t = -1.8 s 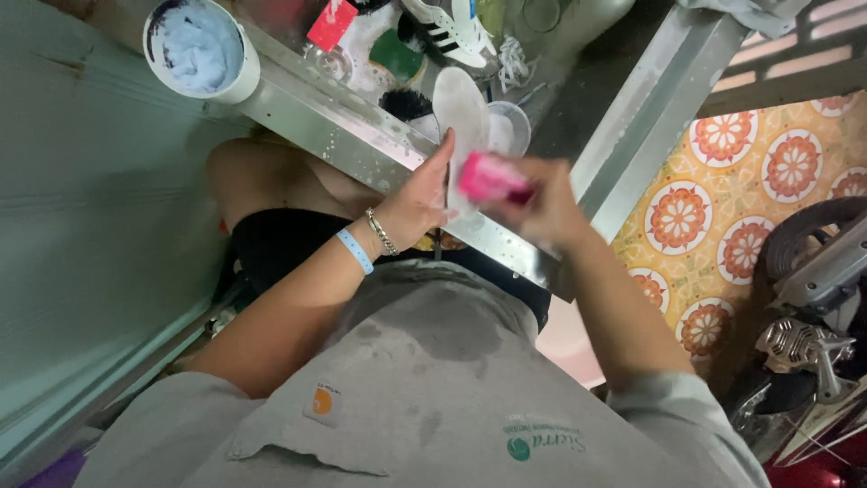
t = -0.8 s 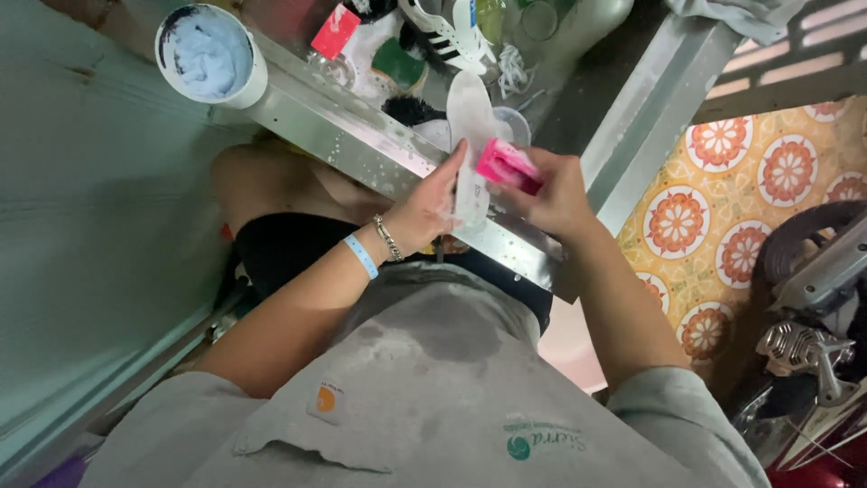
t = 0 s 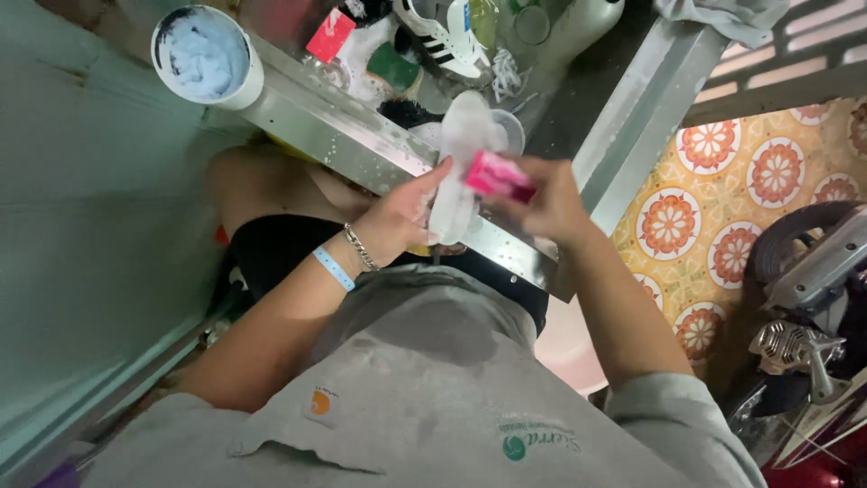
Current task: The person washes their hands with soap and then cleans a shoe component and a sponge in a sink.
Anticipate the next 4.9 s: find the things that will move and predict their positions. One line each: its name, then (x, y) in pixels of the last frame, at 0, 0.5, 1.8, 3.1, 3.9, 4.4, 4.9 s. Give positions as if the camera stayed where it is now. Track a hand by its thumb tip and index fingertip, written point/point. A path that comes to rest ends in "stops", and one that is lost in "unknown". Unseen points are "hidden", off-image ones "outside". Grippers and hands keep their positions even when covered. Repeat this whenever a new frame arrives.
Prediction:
white insole: (461, 165) (466, 159) (467, 169) (440, 122) (399, 153) (458, 126) (479, 133)
pink scrub brush: (499, 178) (487, 184) (458, 199) (499, 153) (476, 135) (518, 137) (481, 166)
left hand: (439, 238)/(453, 160) (430, 220)/(453, 158) (425, 223)/(442, 161) (460, 199)/(455, 161) (365, 189)/(349, 163) (434, 184)/(425, 136) (461, 188)/(446, 135)
right hand: (472, 211)/(478, 187) (473, 216)/(481, 190) (453, 210)/(470, 196) (452, 171)/(486, 127) (479, 158)/(487, 142) (494, 152)/(515, 130) (465, 182)/(485, 177)

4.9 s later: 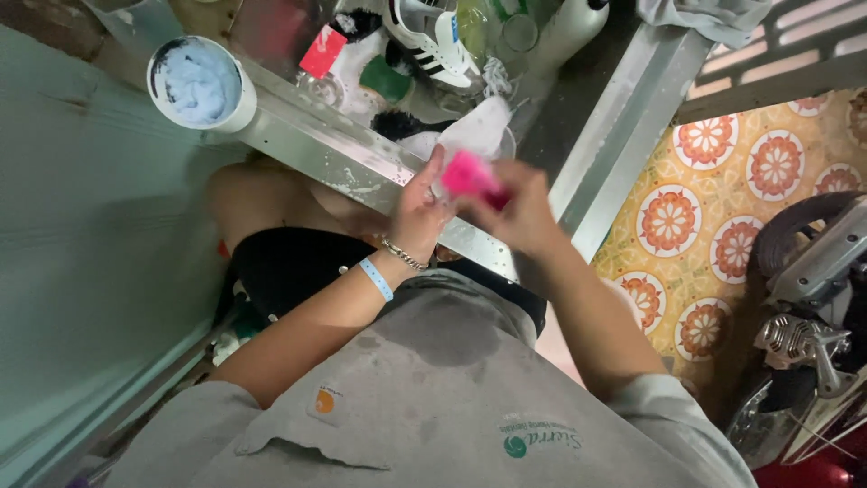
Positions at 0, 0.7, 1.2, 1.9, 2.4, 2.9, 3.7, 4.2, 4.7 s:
white insole: (471, 146) (469, 154) (484, 152) (460, 191) (465, 193) (469, 194) (479, 194) (484, 193) (487, 193)
pink scrub brush: (473, 180) (487, 169) (466, 202) (489, 165) (494, 165) (487, 175) (479, 193) (472, 196) (464, 201)
left hand: (455, 201)/(439, 150) (449, 212)/(438, 152) (442, 215)/(446, 154) (456, 209)/(458, 163) (463, 218)/(459, 183) (458, 221)/(459, 179) (446, 226)/(436, 211) stops
right hand: (458, 196)/(477, 190) (461, 198)/(475, 191) (456, 218)/(473, 209) (465, 187)/(481, 188) (463, 193)/(483, 188) (460, 197)/(477, 192) (461, 214)/(470, 208) stops

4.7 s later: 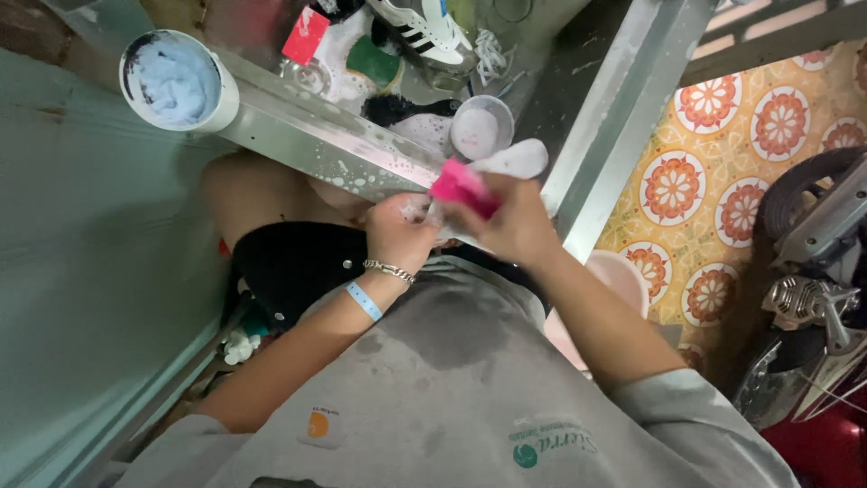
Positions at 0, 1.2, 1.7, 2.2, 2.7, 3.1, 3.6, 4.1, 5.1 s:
white insole: (488, 179) (485, 190) (482, 189) (484, 188) (483, 183) (497, 164) (495, 169) (488, 124) (413, 152)
pink scrub brush: (465, 190) (511, 199) (507, 202) (508, 201) (510, 199) (491, 217) (483, 215) (551, 149) (486, 132)
left hand: (445, 218)/(437, 206) (456, 215)/(440, 202) (456, 217)/(440, 201) (452, 214)/(441, 201) (451, 210)/(445, 194) (447, 209)/(449, 196) (444, 220)/(447, 198) (467, 203)/(463, 181) (408, 202)/(402, 160)
right hand: (455, 202)/(473, 199) (495, 216)/(515, 211) (488, 219)/(504, 214) (485, 216)/(506, 222) (487, 221)/(504, 213) (471, 238)/(489, 229) (467, 235)/(480, 221) (491, 178)/(532, 140) (459, 161)/(475, 122)

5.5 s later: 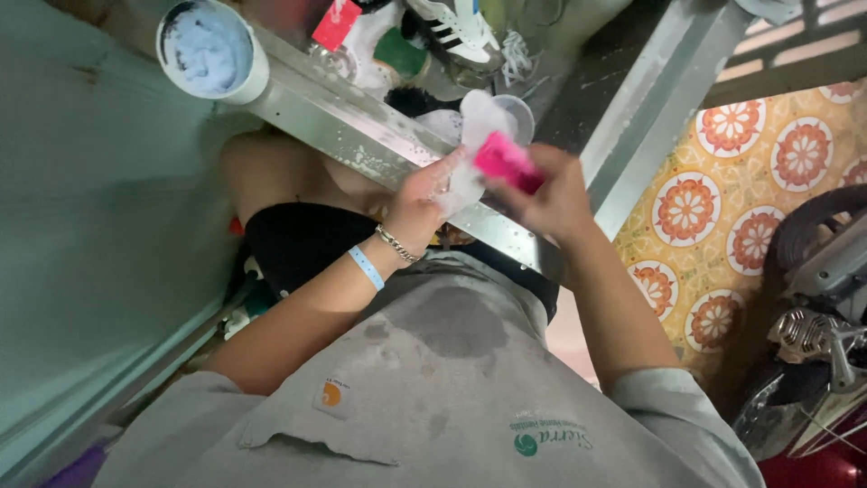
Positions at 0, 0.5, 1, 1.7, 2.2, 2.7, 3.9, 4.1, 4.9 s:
white insole: (474, 149) (481, 152) (483, 153) (487, 156) (491, 157) (492, 160) (487, 142) (497, 147) (496, 159)
pink scrub brush: (508, 163) (507, 176) (499, 184) (487, 210) (485, 214) (496, 204) (531, 185) (513, 194) (506, 178)
left hand: (457, 200)/(463, 151) (468, 205)/(472, 154) (465, 204)/(466, 159) (458, 211)/(464, 156) (459, 208)/(467, 158) (464, 210)/(477, 168) (469, 201)/(479, 162) (467, 197)/(479, 166) (451, 216)/(468, 175)
right hand: (478, 198)/(491, 180) (480, 206)/(494, 195) (479, 214)/(493, 195) (479, 224)/(499, 215) (479, 227)/(496, 215) (490, 215)/(507, 208) (502, 212)/(514, 199) (490, 218)/(509, 211) (489, 212)/(502, 196)

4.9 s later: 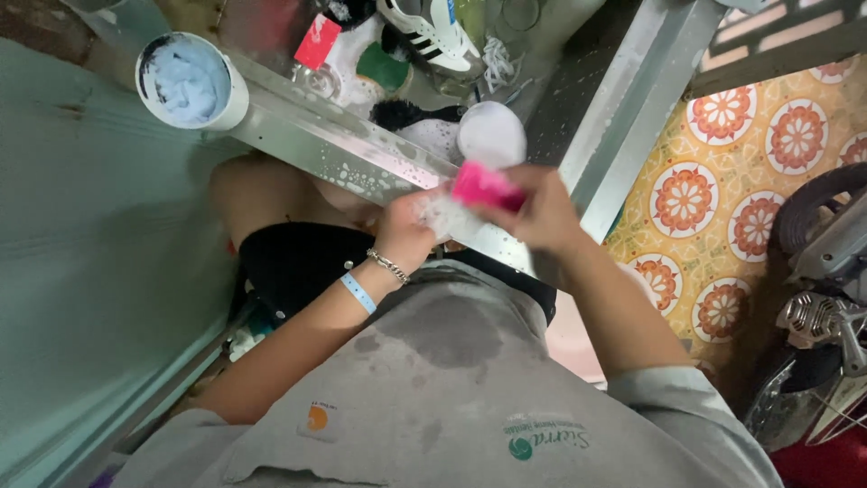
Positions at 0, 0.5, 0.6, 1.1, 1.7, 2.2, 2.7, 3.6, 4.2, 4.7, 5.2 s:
white insole: (478, 169) (480, 188) (476, 194) (479, 198) (468, 198) (479, 72) (522, 42) (485, 154) (588, 75) (478, 110) (458, 60)
pink scrub brush: (488, 188) (486, 195) (499, 181) (515, 180) (498, 184) hidden hidden hidden (505, 66) stops
white sneaker with black stripes: (431, 33) (431, 33) (431, 33) (431, 33) (431, 33) (431, 33) (436, 18) (483, 47) (430, 60) (437, 51) (436, 23)
left hand: (438, 228)/(453, 186) (439, 229)/(447, 192) (439, 228)/(446, 190) (431, 230)/(436, 187) (433, 233)/(432, 192) (443, 134)/(435, 104) (410, 52)/(413, 26) (431, 48)/(426, 42) (389, 31)/(422, 29) (410, 19)/(438, 23) outside
right hand: (473, 223)/(485, 206) (474, 225)/(482, 205) (487, 210)/(496, 195) (494, 209)/(508, 198) (495, 195)/(512, 177) (543, 38)/(505, 58) (517, 58)/(538, 34) (498, 103)/(485, 90) (541, 111)/(604, 91) (477, 147)/(482, 158) (428, 64)/(419, 41)

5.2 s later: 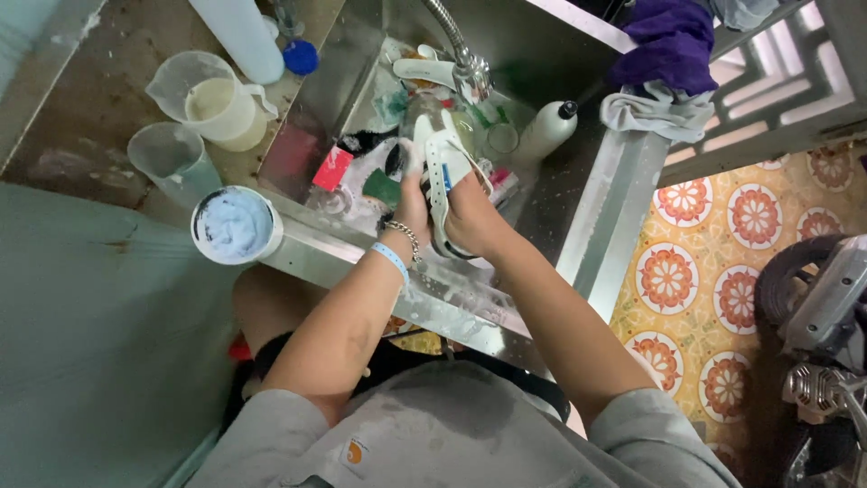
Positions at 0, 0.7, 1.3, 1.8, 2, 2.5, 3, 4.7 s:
white insole: (463, 199) (438, 152) (432, 148) hidden hidden hidden hidden hidden
white sneaker with black stripes: (444, 174) (401, 114) (402, 106) (428, 135) (447, 143) (450, 142) (454, 153) (477, 161)
white insole: (433, 73) (433, 73) (499, 93) (490, 208) (484, 217) (473, 198) (464, 206) (473, 219)
left hand: (413, 127)/(442, 137) (351, 59)/(385, 91) (349, 51)/(392, 85) (409, 70)/(425, 102) (431, 89)/(435, 116) (434, 78)/(445, 98) (438, 91)/(462, 117) (352, 15)/(340, 10)
right hand: (439, 203)/(430, 184) (436, 123)/(443, 110) (497, 102)/(507, 82) (486, 222)/(482, 217) (465, 197)/(473, 223) (443, 206)/(458, 174) (462, 190)/(487, 181) (463, 165)/(493, 151)

